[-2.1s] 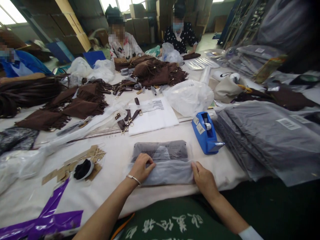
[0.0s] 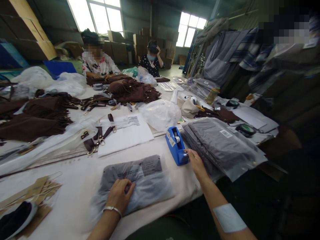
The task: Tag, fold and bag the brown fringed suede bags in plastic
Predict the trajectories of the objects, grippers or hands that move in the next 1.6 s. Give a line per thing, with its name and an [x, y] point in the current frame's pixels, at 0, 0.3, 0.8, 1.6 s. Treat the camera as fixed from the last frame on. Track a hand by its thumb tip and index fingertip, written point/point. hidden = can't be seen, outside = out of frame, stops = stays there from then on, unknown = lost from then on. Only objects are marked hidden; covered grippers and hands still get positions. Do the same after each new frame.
right hand: [191, 151]/[187, 150] [191, 158]/[189, 160] [189, 153]/[191, 145] [146, 180]/[135, 165]

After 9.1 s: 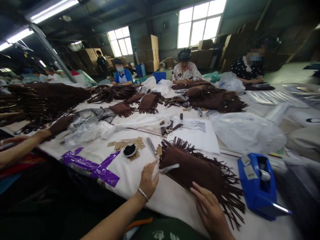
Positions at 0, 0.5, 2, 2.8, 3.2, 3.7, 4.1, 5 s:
brown fringed suede bag: [198, 173] [190, 174] [193, 179] [192, 180] [193, 180] [196, 182] [197, 184] [194, 178]
kraft paper hang tag: [159, 151] [159, 151] [164, 193] [174, 176] hidden hidden hidden [171, 178]
left hand: [158, 175]/[158, 163] [159, 186]/[163, 185] [161, 167]/[163, 168] [148, 158]/[150, 151] [147, 161]/[152, 157] [143, 174]/[143, 172] [163, 206]/[157, 211] [155, 173]/[160, 178]
right hand: [198, 204]/[192, 192] [187, 192]/[181, 187] [168, 198]/[163, 195] [180, 180]/[175, 168] [166, 195]/[169, 173] [175, 188]/[167, 177] [175, 191]/[170, 177] [179, 186]/[171, 175]

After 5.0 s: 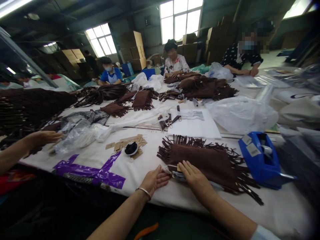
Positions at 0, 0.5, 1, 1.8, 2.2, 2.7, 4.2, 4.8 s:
brown fringed suede bag: [202, 164] [194, 169] [198, 170] [193, 168] [197, 170] [187, 168] [193, 165] [196, 167]
kraft paper hang tag: [179, 168] [175, 178] [176, 179] stops
left hand: [163, 165]/[168, 170] [164, 157]/[168, 155] [182, 173]/[180, 157] [207, 188]/[220, 181] [206, 188]/[222, 182] [217, 203]/[227, 201] [186, 159]/[194, 154] [188, 161]/[193, 153]
right hand: [189, 174]/[179, 165] [186, 187]/[175, 176] [186, 203]/[178, 186] [260, 199]/[241, 197] [258, 172]/[225, 161] [205, 176]/[204, 161] [203, 161]/[195, 154] [239, 159]/[230, 166]

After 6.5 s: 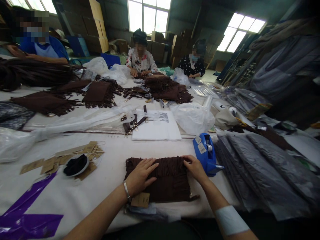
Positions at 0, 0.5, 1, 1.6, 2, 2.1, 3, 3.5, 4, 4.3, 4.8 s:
brown fringed suede bag: [158, 179] [156, 180] [158, 177] [157, 179] [158, 180] [158, 182] [157, 183] [155, 173] [155, 169] [160, 179] [160, 179]
frosted plastic bag with printed text: hidden hidden hidden hidden hidden hidden [159, 124] [165, 124] [167, 124] [166, 126] [165, 134]
left hand: [155, 179]/[160, 165] [158, 176]/[162, 164] [173, 177]/[180, 172] [177, 169]/[185, 163] [175, 183]/[179, 175] [174, 188]/[177, 180] [89, 157]/[88, 157] [150, 132]/[149, 133] [151, 125]/[149, 126] [160, 138]/[156, 136] [137, 140]/[138, 140]
right hand: [183, 161]/[181, 158] [176, 179]/[171, 174] [190, 174]/[185, 168] [180, 174]/[175, 172] [184, 168]/[180, 158] [174, 169]/[171, 158] [166, 176]/[166, 162] [167, 175]/[167, 161] [171, 168]/[170, 154] [175, 136]/[171, 131] [191, 151]/[194, 142]

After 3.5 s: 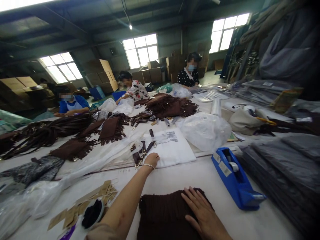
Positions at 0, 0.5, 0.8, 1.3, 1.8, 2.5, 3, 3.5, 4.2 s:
brown fringed suede bag: [173, 217] [170, 212] [179, 228] [179, 228] [179, 228] outside outside outside [181, 221]
kraft paper hang tag: outside outside outside outside outside outside outside outside [161, 227]
frosted plastic bag with printed text: [173, 147] [173, 149] [172, 153] [173, 161] [168, 172] [165, 203] [171, 236] outside [176, 214]
left hand: [160, 158]/[159, 159] [157, 153]/[156, 154] [169, 168]/[165, 165] [146, 174]/[148, 173] [151, 181]/[153, 185] [133, 238]/[140, 228] outside outside [146, 237]/outside
right hand: [189, 218]/[183, 196] [190, 207]/[184, 187] [185, 161]/[180, 156] [211, 177]/[212, 163] [206, 193]/[199, 192] [211, 218]/[207, 204] unknown

